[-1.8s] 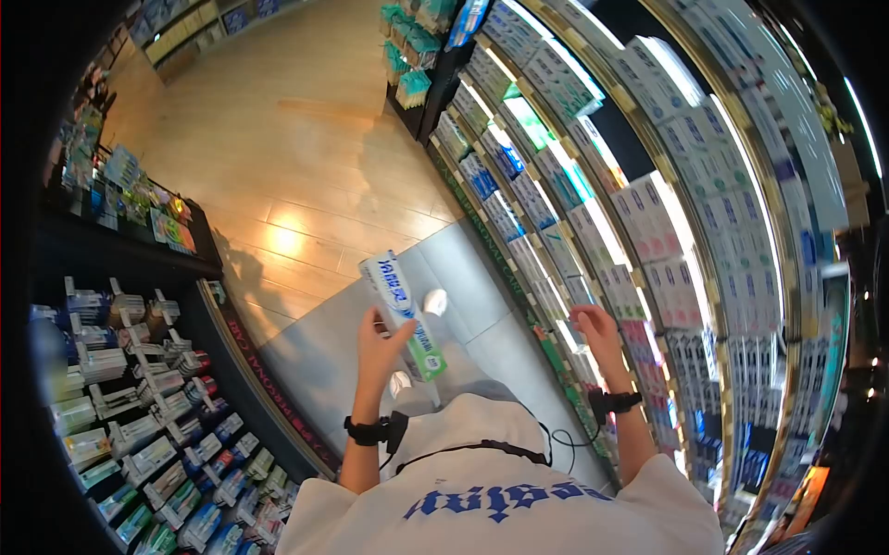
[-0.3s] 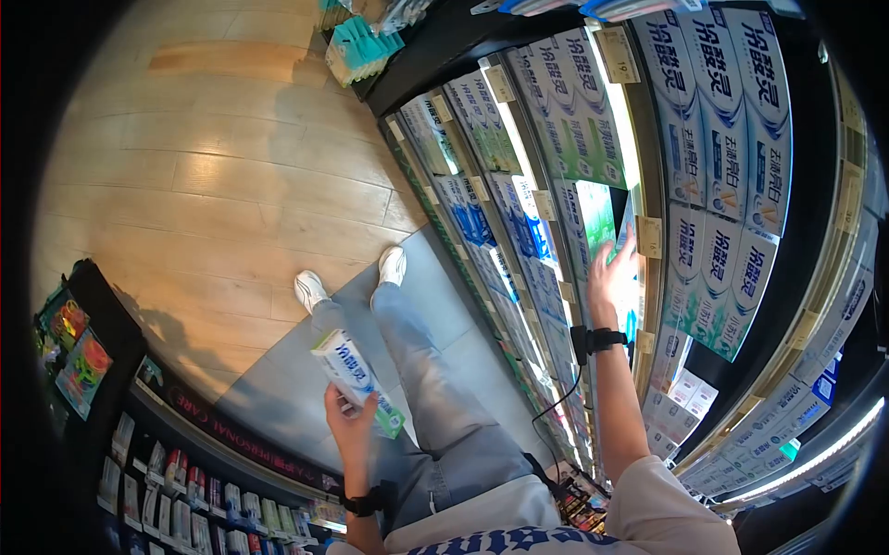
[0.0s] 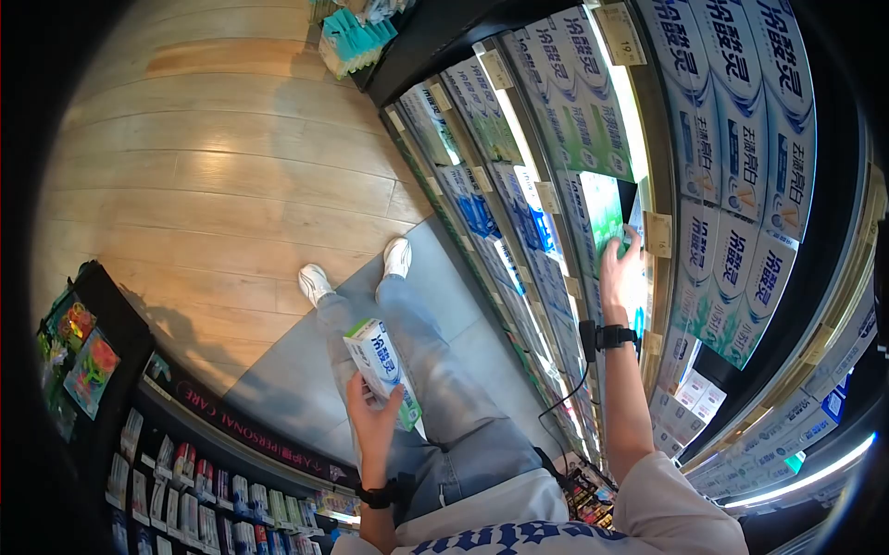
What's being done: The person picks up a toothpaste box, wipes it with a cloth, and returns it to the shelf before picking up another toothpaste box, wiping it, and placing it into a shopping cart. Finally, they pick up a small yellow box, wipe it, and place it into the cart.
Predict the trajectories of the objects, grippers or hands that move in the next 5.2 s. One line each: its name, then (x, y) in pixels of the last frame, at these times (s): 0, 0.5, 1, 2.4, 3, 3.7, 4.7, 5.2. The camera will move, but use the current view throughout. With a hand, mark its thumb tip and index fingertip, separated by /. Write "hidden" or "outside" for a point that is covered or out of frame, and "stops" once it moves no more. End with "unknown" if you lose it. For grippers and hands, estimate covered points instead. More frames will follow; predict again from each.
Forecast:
white and green toothpaste box: (383, 375) (376, 377) (362, 389) (374, 390) (395, 367) (392, 355) (411, 378) (420, 367)
white and green toothpaste box: (635, 222) (635, 218) (629, 233) (610, 256) (475, 325) (426, 401) (612, 233) (603, 224)
left hand: (398, 390)/(367, 369) (392, 392)/(357, 372) (381, 407)/(344, 384) (384, 403)/(329, 364) (412, 385)/(407, 358) (418, 416)/(398, 374) (433, 399)/(425, 387) (444, 386)/(438, 376)
right hand: (618, 239)/(627, 226) (625, 227)/(641, 229) (626, 223)/(634, 230) (593, 293)/(608, 284) (495, 388)/(526, 339) (464, 438)/(445, 391) (607, 266)/(611, 282) (611, 250)/(613, 255)

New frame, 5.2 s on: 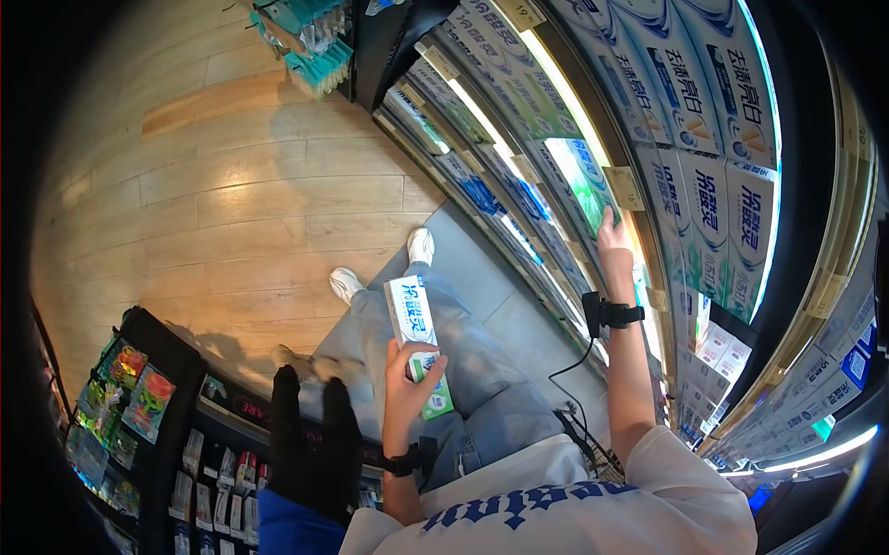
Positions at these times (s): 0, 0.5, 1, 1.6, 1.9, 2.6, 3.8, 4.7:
white and green toothpaste box: (418, 347) (421, 343) (422, 342) (418, 346) (430, 343) (561, 239) (576, 183) (577, 181)
left hand: (442, 361)/(435, 353) (445, 359)/(438, 349) (446, 358)/(438, 350) (437, 363)/(432, 355) (445, 359)/(393, 316) (451, 361)/(442, 327) (449, 361)/(441, 334) (448, 365)/(441, 335)
right hand: (601, 209)/(609, 213) (593, 187)/(602, 186) (615, 234)/(619, 206) (610, 235)/(619, 221) (515, 292)/(510, 259) (562, 249)/(586, 225) (581, 199)/(599, 183) (586, 198)/(596, 188)

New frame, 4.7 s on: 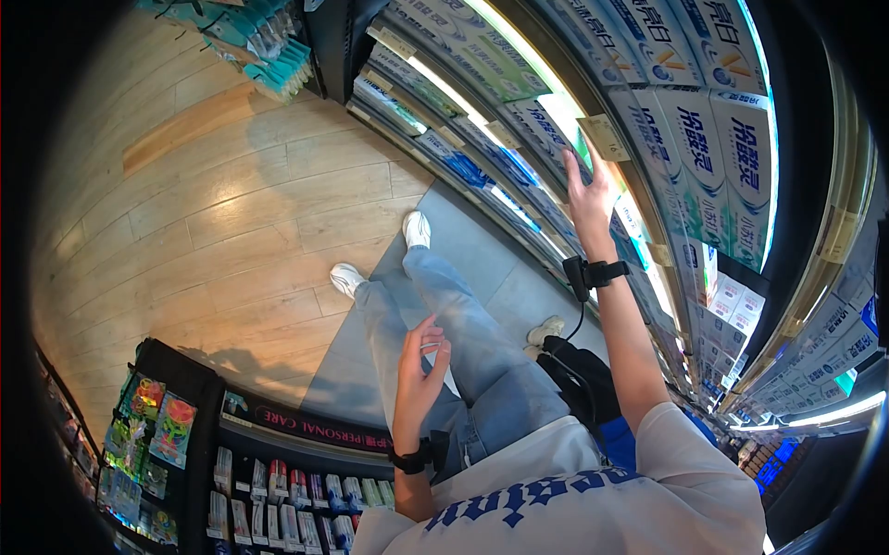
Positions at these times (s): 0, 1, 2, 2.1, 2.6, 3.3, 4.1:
left hand: (447, 348)/(436, 318) (443, 350)/(433, 318) (445, 345)/(435, 318) (443, 346)/(433, 320) (443, 349)/(433, 322) (443, 352)/(433, 326) (439, 447)/(433, 409)
right hand: (568, 156)/(578, 144) (569, 159)/(576, 147) (541, 220)/(560, 178) (549, 211)/(570, 170) (570, 201)/(590, 157) (555, 147)/(579, 140) (581, 435)/(586, 410)

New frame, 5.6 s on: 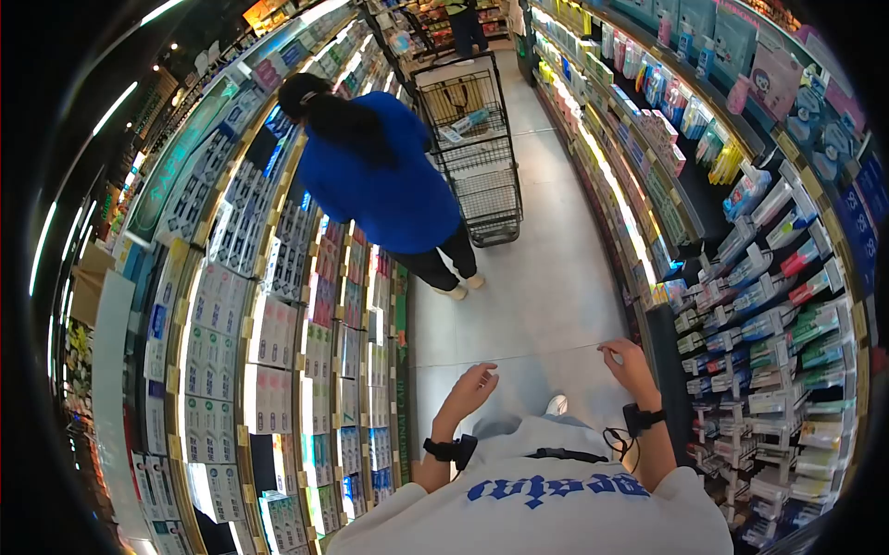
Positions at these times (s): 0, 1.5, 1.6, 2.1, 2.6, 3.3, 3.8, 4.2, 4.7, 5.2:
black wire shopping cart: (469, 150) (476, 72) (475, 72) (452, 56) (449, 52) (452, 45) (440, 47) stops
white and gold Sensodyne toothpaste box: (450, 135) (450, 135) (450, 135) (450, 135) (450, 135) (450, 135) (450, 135) (450, 135) (450, 135) (427, 56)
left hand: (495, 379)/(495, 369) (492, 135)/(496, 139) (492, 135)/(495, 138) (486, 128)/(488, 136) (473, 105)/(473, 107) (451, 88)/(449, 90) (442, 71)/(439, 74) (443, 65)/(441, 68) (445, 54)/(443, 58) (448, 54)/(446, 59)
right hand: (605, 352)/(603, 348) (534, 76)/(533, 67) (517, 64)/(516, 52) (480, 50)/(472, 41) (485, 38)/(478, 30) (480, 29)/(476, 20) (458, 29)/(457, 28) (447, 41)/(447, 43) (431, 59)/(425, 63) (427, 57)/(424, 60)

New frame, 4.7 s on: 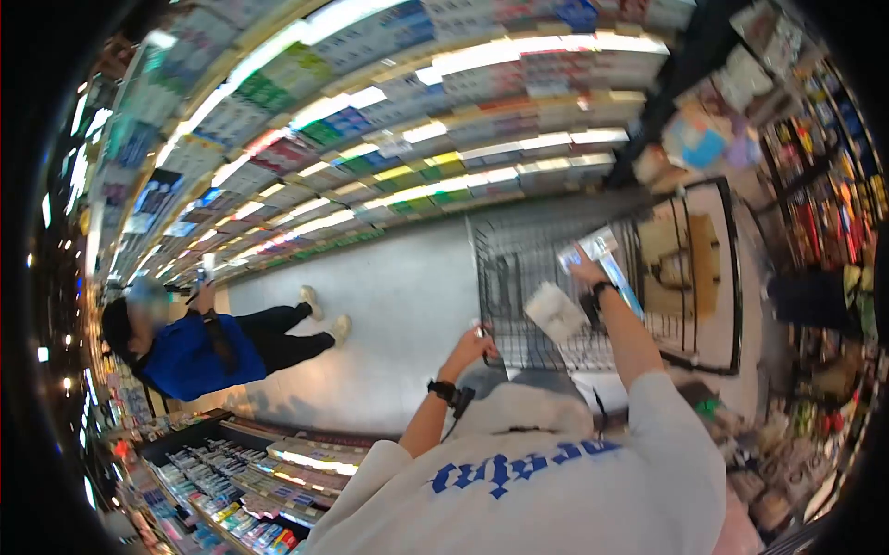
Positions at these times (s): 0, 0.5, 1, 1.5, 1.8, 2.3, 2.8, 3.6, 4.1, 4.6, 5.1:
white and gold Sensodyne toothpaste box: (588, 248) (587, 253) (539, 265) (507, 249) (483, 248) (474, 278) (474, 290) (515, 266) (510, 266) (501, 265) (518, 273)
white cloth: (554, 312) (554, 312) (554, 312) (554, 312) (554, 312) (553, 307) (562, 310) (551, 250) (539, 252) (558, 257) (514, 263)
left hand: (490, 336)/(491, 325) (500, 343)/(496, 330) (534, 324)/(522, 280) (464, 286)/(457, 268) (439, 284)/(439, 261) (415, 305)/(419, 283) (421, 307)/(418, 298) (467, 289)/(461, 266) (464, 288)/(455, 265) (422, 280)/(430, 261) (421, 282)/(443, 265)
right hand: (568, 267)/(575, 243) (575, 254)/(584, 241) (532, 288)/(533, 271) (582, 271)/(597, 246) (588, 290)/(596, 275) (575, 318)/(583, 298) (570, 317)/(573, 310) (548, 279)/(555, 259) (537, 288)/(546, 261) (555, 283)/(548, 262) (523, 306)/(512, 289)

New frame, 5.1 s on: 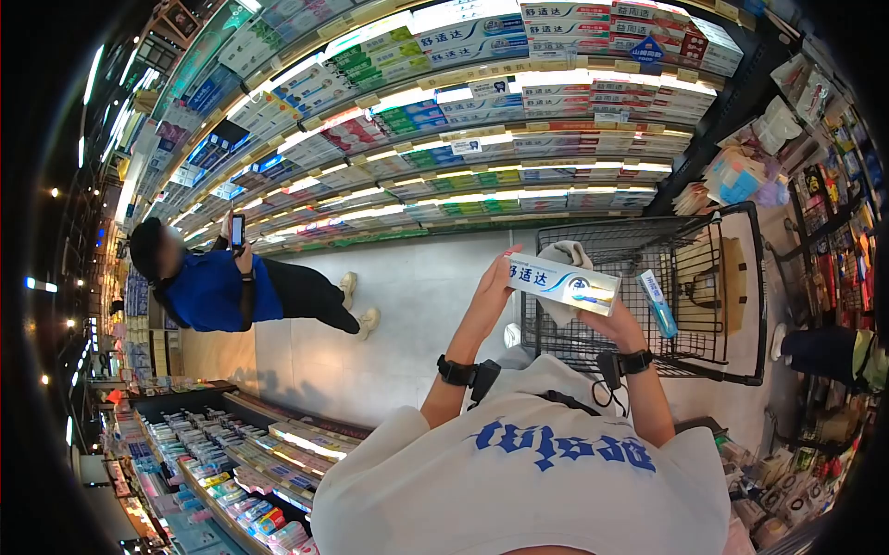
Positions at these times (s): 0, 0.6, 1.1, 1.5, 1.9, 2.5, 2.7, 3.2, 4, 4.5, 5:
white and gold Sensodyne toothpaste box: (561, 284) (542, 285) (510, 280) (523, 281) (516, 302) (413, 263) (382, 249) (449, 213) (496, 161) (495, 150) (496, 144)
white cloth: (564, 271) (555, 266) (568, 277) (589, 297) (623, 301) (628, 306) stops
left hand: (504, 259)/(521, 250) (481, 261)/(498, 256) (465, 263)/(473, 257) (484, 260)/(487, 251) (485, 288)/(475, 270) (381, 268)/(379, 252) (352, 258)/(349, 241) (422, 221)/(423, 211) (464, 175)/(464, 162) (465, 168)/(462, 156) (465, 168)/(459, 153)
right hand: (583, 298)/(573, 284) (571, 294)/(559, 284) (562, 291)/(561, 279) (592, 310)/(587, 302) (607, 304)/(600, 303) (464, 258)/(463, 256) (426, 241)/(429, 236) (472, 214)/(484, 214) (520, 167)/(525, 170) (513, 153)/(521, 149) (507, 143)/(514, 143)

